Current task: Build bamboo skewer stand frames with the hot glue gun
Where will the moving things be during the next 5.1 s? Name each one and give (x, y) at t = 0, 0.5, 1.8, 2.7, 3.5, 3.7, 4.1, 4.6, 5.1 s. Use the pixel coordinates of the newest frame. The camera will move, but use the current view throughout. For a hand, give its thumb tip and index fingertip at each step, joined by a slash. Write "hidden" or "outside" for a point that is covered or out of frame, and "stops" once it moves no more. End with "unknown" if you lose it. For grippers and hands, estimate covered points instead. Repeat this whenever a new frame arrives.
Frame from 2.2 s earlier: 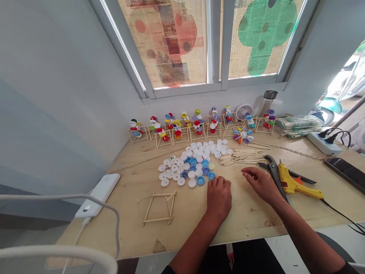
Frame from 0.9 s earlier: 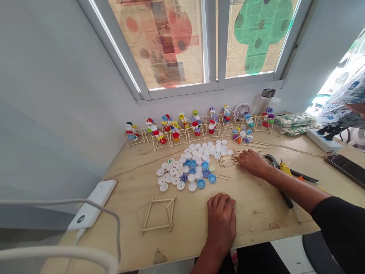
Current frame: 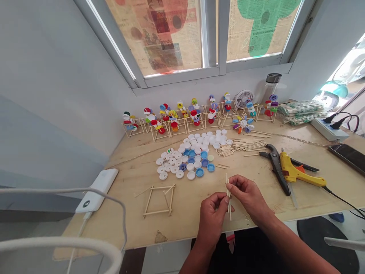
square bamboo skewer frame: (159, 200) (159, 200) (159, 200) (155, 194) stops
short bamboo skewer: (228, 196) (229, 200) (236, 192) (232, 194) (219, 197) stops
short bamboo skewer: (230, 199) (230, 203) (237, 195) (234, 196) (235, 195) (234, 192) (227, 194) stops
left hand: (230, 196)/(233, 202) (234, 200)/(233, 210) (169, 209)/(168, 206) (179, 209)/(178, 204) (218, 204)/(220, 197) (215, 205)/(219, 197) (217, 203)/(220, 198) stops
right hand: (225, 185)/(228, 187) (227, 188)/(227, 188) (235, 192)/(234, 198) (231, 194)/(231, 201) (231, 191)/(232, 198) (232, 192)/(235, 197) (228, 193)/(231, 195) (231, 195)/(233, 200) (232, 194)/(234, 199)

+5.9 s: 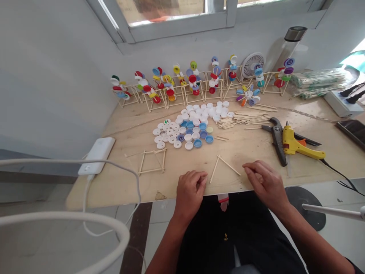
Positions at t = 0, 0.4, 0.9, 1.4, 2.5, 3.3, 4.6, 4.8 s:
left hand: (205, 179)/(208, 177) (207, 180)/(210, 183) (209, 179)/(209, 184) (211, 179)/(210, 184) (186, 231)/(183, 242) (216, 170)/(218, 167) stops
right hand: (246, 170)/(242, 171) (218, 171)/(214, 169) (218, 170)/(215, 171) (218, 169)/(215, 172) (224, 166)/(218, 164) (236, 163)/(238, 167) (299, 154)/(296, 144) (298, 152)/(294, 141)

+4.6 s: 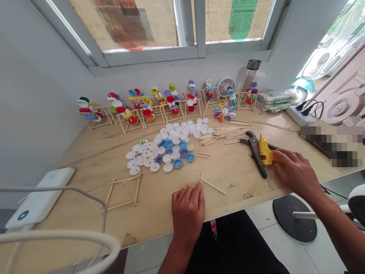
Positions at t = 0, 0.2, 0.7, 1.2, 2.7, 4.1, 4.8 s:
yellow hot glue gun: (267, 153) (268, 153) (274, 153) (243, 178) (225, 180) (225, 181) (228, 182)
left hand: (199, 191)/(202, 185) (200, 191)/(202, 186) (200, 191)/(203, 186) (186, 195)/(189, 187) (198, 188)/(200, 182) stops
right hand: (277, 163)/(273, 153) (276, 161)/(271, 151) (275, 162)/(275, 153) (243, 191)/(239, 177) (223, 187)/(223, 188) (223, 187)/(226, 190) (225, 189)/(227, 190)

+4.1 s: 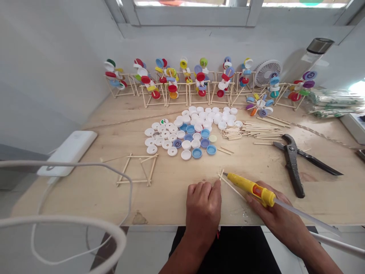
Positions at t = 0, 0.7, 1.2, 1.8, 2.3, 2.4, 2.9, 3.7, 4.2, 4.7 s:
yellow hot glue gun: (252, 190) (259, 195) (288, 187) (319, 178) (312, 161) (311, 161) (314, 168) stops

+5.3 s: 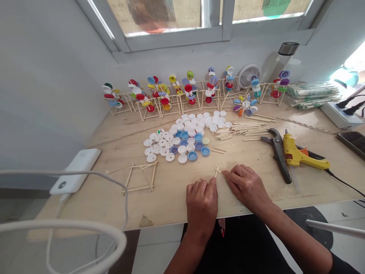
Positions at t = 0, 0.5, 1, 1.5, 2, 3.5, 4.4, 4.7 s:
short bamboo skewer: (215, 180) (215, 181) (215, 181) (215, 181) (216, 184) (216, 185) (215, 188) (215, 189)
left hand: (213, 186)/(216, 180) (213, 185)/(216, 180) (213, 185)/(216, 180) (212, 185)/(216, 180) (213, 186)/(216, 181) (212, 189)/(214, 183) (205, 205)/(211, 208) (205, 204)/(211, 208)
right hand: (228, 177)/(223, 177) (229, 176)/(224, 178) (229, 176)/(223, 175) (228, 176)/(222, 174) (230, 178)/(225, 175) (238, 183)/(231, 179) (247, 190)/(244, 191) (247, 190)/(244, 191)

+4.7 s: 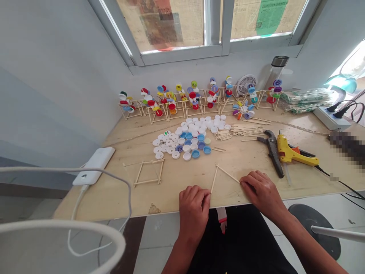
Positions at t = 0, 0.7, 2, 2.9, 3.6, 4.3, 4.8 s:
short bamboo skewer: hidden hidden hidden (231, 186) (230, 207) (232, 214) (219, 215)
left hand: (206, 194)/(211, 198) (200, 185)/(203, 187) (200, 186)/(203, 187) (235, 189)/(241, 190) (231, 217)/(236, 207) (236, 223)/(242, 229) (225, 224)/(230, 226)
right hand: (243, 182)/(240, 184) (242, 153)/(241, 153) (239, 140)/(240, 142) (239, 178)/(239, 180) (236, 199)/(233, 208) (242, 205)/(242, 215) (266, 197)/(263, 197)

